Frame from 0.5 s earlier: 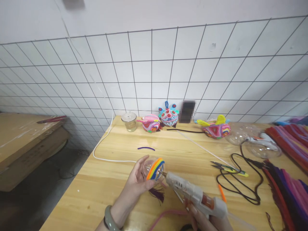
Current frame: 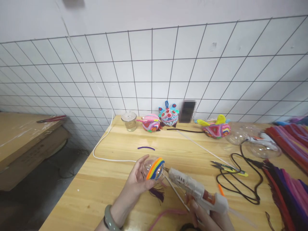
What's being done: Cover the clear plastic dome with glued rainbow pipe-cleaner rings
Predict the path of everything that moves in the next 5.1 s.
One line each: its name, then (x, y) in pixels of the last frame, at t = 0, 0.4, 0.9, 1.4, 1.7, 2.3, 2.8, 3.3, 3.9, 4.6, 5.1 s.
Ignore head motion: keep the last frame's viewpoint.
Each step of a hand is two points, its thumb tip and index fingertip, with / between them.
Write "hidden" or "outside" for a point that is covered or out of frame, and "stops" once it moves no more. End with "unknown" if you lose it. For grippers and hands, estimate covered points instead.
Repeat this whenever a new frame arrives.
clear plastic dome with rainbow rings: (154, 169) (153, 169) (151, 166) (151, 165) (152, 166) (153, 167) (154, 169) (157, 177) (158, 183) stops
white hot glue gun: hidden hidden (198, 172) (194, 174) (184, 167) stops
red pipe cleaner: hidden hidden hidden hidden hidden hidden hidden (286, 189) (183, 190) (178, 183) (179, 181)
left hand: (153, 181)/(149, 157) (153, 182)/(149, 157) (149, 178)/(145, 155) (150, 172)/(146, 154) (151, 173)/(147, 154) (151, 172)/(148, 155) (151, 175)/(150, 158) (157, 182)/(153, 160) (159, 199)/(159, 165) stops

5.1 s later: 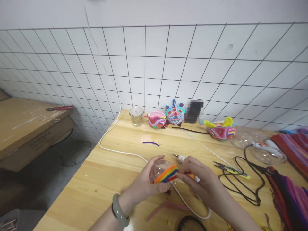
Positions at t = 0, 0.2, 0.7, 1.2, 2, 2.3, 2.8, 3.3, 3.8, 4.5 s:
left hand: (169, 189)/(164, 158) (169, 187)/(165, 158) (169, 185)/(164, 157) (167, 182)/(163, 157) (166, 181)/(163, 157) (166, 180)/(163, 157) (165, 179)/(161, 156) (165, 181)/(162, 157) (166, 181)/(162, 157) (168, 183)/(163, 158)
right hand: (178, 173)/(180, 180) (178, 173)/(178, 179) (177, 172)/(177, 179) (175, 172)/(174, 177) (175, 171)/(175, 178) (174, 170)/(174, 178) (175, 172)/(171, 173) (175, 174)/(173, 178) (175, 174)/(174, 180) (173, 174)/(175, 177)

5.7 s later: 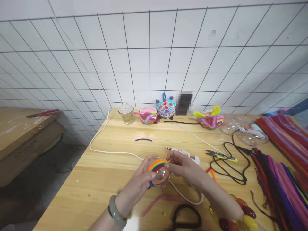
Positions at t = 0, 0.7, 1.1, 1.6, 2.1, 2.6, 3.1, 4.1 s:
clear plastic dome with rainbow rings: (159, 171) (157, 169) (158, 169) (156, 169) (159, 171) (156, 170) (153, 167) (145, 160)
red pipe cleaner: (185, 171) (173, 172) (174, 168) (175, 168) (177, 169) (177, 173) (191, 171) (152, 131)
left hand: (159, 173)/(159, 160) (157, 174)/(155, 150) (157, 178)/(156, 151) (158, 169)/(155, 152) (154, 170)/(156, 152) (159, 175)/(153, 151) (156, 175)/(151, 152) (138, 151)/(147, 152)
right hand: (161, 166)/(167, 164) (163, 163)/(158, 156) (164, 164)/(158, 156) (161, 167)/(157, 157) (163, 170)/(157, 158) (162, 173)/(158, 155) (176, 169)/(169, 158) (182, 160)/(177, 159)

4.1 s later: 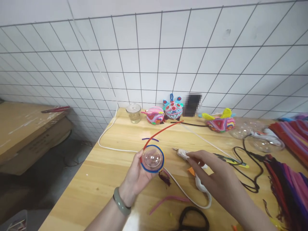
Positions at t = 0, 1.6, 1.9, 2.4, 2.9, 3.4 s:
clear plastic dome with rainbow rings: (152, 158) (155, 163) (158, 164) (164, 173) (163, 174) (155, 163)
white hot glue gun: (189, 157) (189, 157) (199, 162) (207, 158) (205, 176) (202, 197)
red pipe cleaner: (160, 131) (196, 163) (231, 188) (228, 208) (207, 209) (184, 199)
left hand: (145, 149)/(154, 152) (159, 174)/(150, 148) (160, 178)/(154, 148) (165, 190)/(163, 154) (164, 188)/(164, 156) (158, 175)/(153, 148)
right hand: (191, 161)/(186, 160) (208, 172)/(203, 168) (195, 173)/(203, 180) (200, 169)/(202, 174) unknown

